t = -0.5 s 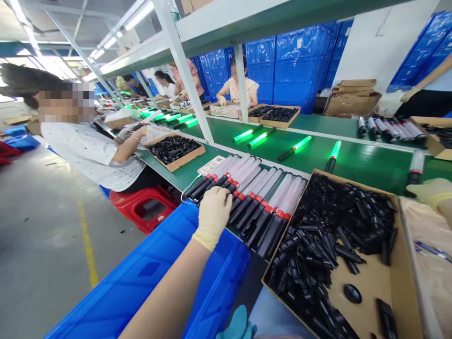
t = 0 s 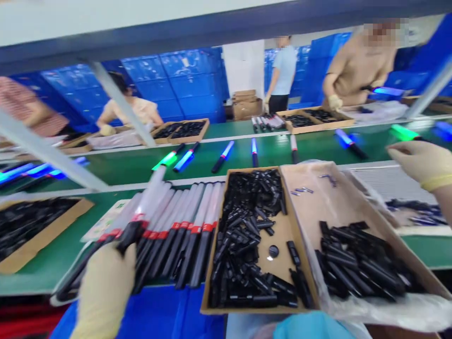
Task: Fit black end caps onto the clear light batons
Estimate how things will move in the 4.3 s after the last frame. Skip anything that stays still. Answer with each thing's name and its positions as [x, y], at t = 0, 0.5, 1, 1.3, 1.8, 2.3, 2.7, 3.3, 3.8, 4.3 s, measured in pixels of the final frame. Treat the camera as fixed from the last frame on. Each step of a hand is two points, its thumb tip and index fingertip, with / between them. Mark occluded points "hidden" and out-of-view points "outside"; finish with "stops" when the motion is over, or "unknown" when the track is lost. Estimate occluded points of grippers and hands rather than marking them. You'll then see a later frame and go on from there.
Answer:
clear light baton with black handle: [143, 211] [243, 193] [340, 219] [351, 224] [330, 219] [334, 221] [346, 225] [328, 226] [327, 228] [309, 226]
small blue battery: hidden hidden [414, 235] [381, 272] [359, 268] [367, 267] [358, 260] [346, 251] [353, 261] hidden
left hand: [133, 246]/[130, 252] [235, 208]/[247, 206] [345, 234]/[358, 235] [364, 241]/[373, 238] [342, 234]/[348, 235] [347, 237]/[351, 236] [374, 241]/[370, 243] [330, 230]/[342, 235] [335, 232]/[342, 237] [327, 240]/[331, 243]
right hand: [387, 152]/[386, 153] [396, 205]/[407, 210] [430, 233]/[420, 227] [394, 282]/[386, 279] [404, 260]/[368, 237] [419, 210]/[426, 214] [395, 267]/[390, 270] [406, 204]/[401, 206] [416, 209]/[426, 212] [343, 262]/[337, 258]

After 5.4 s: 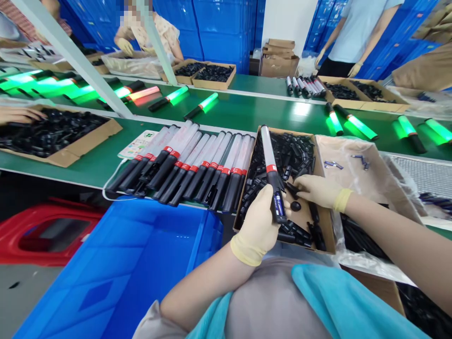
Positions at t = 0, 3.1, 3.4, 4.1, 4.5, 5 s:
clear light baton with black handle: [272, 172] outside stops
clear light baton with black handle: hidden hidden hidden [386, 188] [381, 192] [394, 193]

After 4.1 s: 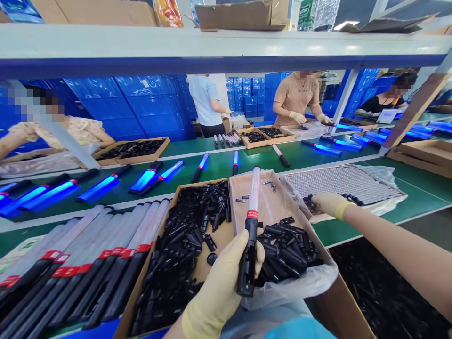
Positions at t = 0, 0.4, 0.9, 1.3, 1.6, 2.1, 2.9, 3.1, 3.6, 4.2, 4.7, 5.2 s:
clear light baton with black handle: [251, 226] [248, 232] [240, 237] [236, 232] [229, 232] [221, 227] [219, 231] [220, 232] [221, 229] [229, 225] [244, 224] [248, 226]
small blue battery: hidden hidden [261, 250] [259, 273] [239, 273] [234, 274] [227, 276] [229, 273] [230, 271] [232, 260] [253, 259] [261, 261]
left hand: [249, 228]/[262, 232] [248, 234]/[260, 239] [252, 245]/[256, 254] [230, 235]/[251, 246] [225, 235]/[244, 236] [220, 236]/[239, 231] [219, 235]/[233, 243] [220, 234]/[234, 243] [220, 233]/[236, 235] [229, 228]/[243, 232] [243, 228]/[259, 230] [249, 231]/[262, 230]
right hand: [313, 211]/[317, 208] [318, 205]/[321, 210] [267, 257]/[260, 254] [260, 266]/[254, 259] [241, 267]/[234, 261] [230, 265]/[229, 265] [232, 275]/[219, 269] [233, 268]/[223, 268] [233, 274]/[230, 277] [293, 213]/[286, 211] [311, 202]/[316, 209] [312, 202]/[315, 206]

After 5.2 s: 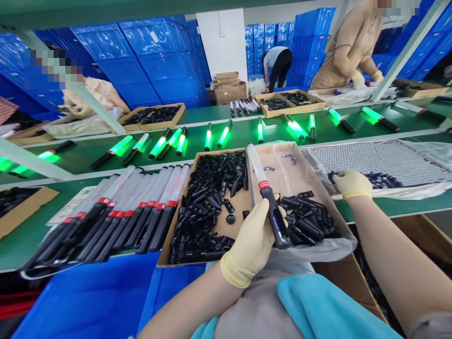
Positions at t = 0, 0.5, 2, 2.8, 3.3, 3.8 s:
clear light baton with black handle: [266, 192] [265, 195] [258, 196] [273, 195] [239, 202] [166, 207]
small blue battery: [278, 224] [275, 229] [263, 218] [278, 225] [229, 229] [184, 232]
left hand: [267, 196]/[280, 197] [266, 201]/[278, 201] [259, 196]/[272, 198] [272, 195]/[286, 199] [240, 202]/[253, 205] [167, 212]/[184, 212]
right hand: [333, 177]/[335, 182] [336, 175]/[339, 179] [332, 187]/[321, 179] [312, 204]/[302, 205] [269, 237]/[246, 232] [230, 210]/[228, 206]

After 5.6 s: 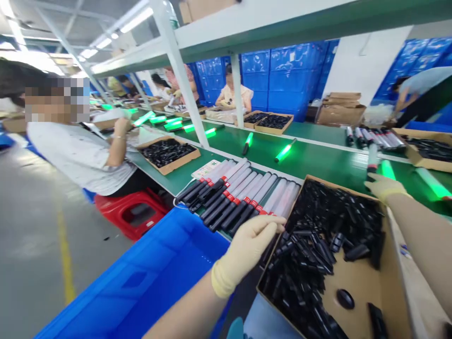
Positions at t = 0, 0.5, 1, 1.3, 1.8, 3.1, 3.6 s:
clear light baton with black handle: hidden [217, 182] [394, 234] outside outside outside outside
left hand: [272, 220]/[282, 219] [218, 190]/[216, 190] [384, 255]/[386, 262] outside outside outside outside

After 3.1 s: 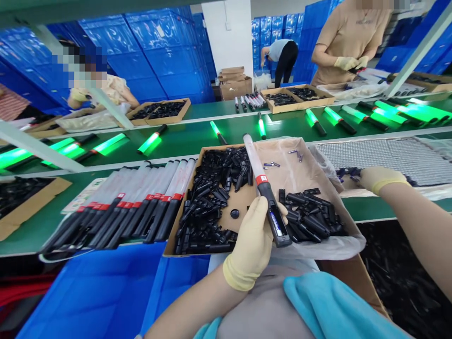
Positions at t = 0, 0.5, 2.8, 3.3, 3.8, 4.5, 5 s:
clear light baton with black handle: [264, 186] [289, 194] [278, 192] [266, 197] [234, 197] [198, 199] [185, 204]
small blue battery: [275, 222] [284, 228] [273, 220] [264, 228] [233, 240] [202, 242] hidden
small blue battery: hidden hidden [351, 175] [283, 214] [257, 213] [203, 238] [192, 240]
left hand: [265, 196]/[276, 204] [285, 195]/[296, 212] [276, 193]/[287, 203] [265, 199]/[279, 208] [230, 206]/[248, 223] [199, 212]/[212, 215] [183, 214]/[197, 214]
right hand: [344, 168]/[355, 174] [316, 218]/[298, 218] [348, 176]/[358, 185] [289, 219]/[290, 223] [257, 214]/[250, 212] [206, 233]/[202, 229] [197, 241]/[191, 234]

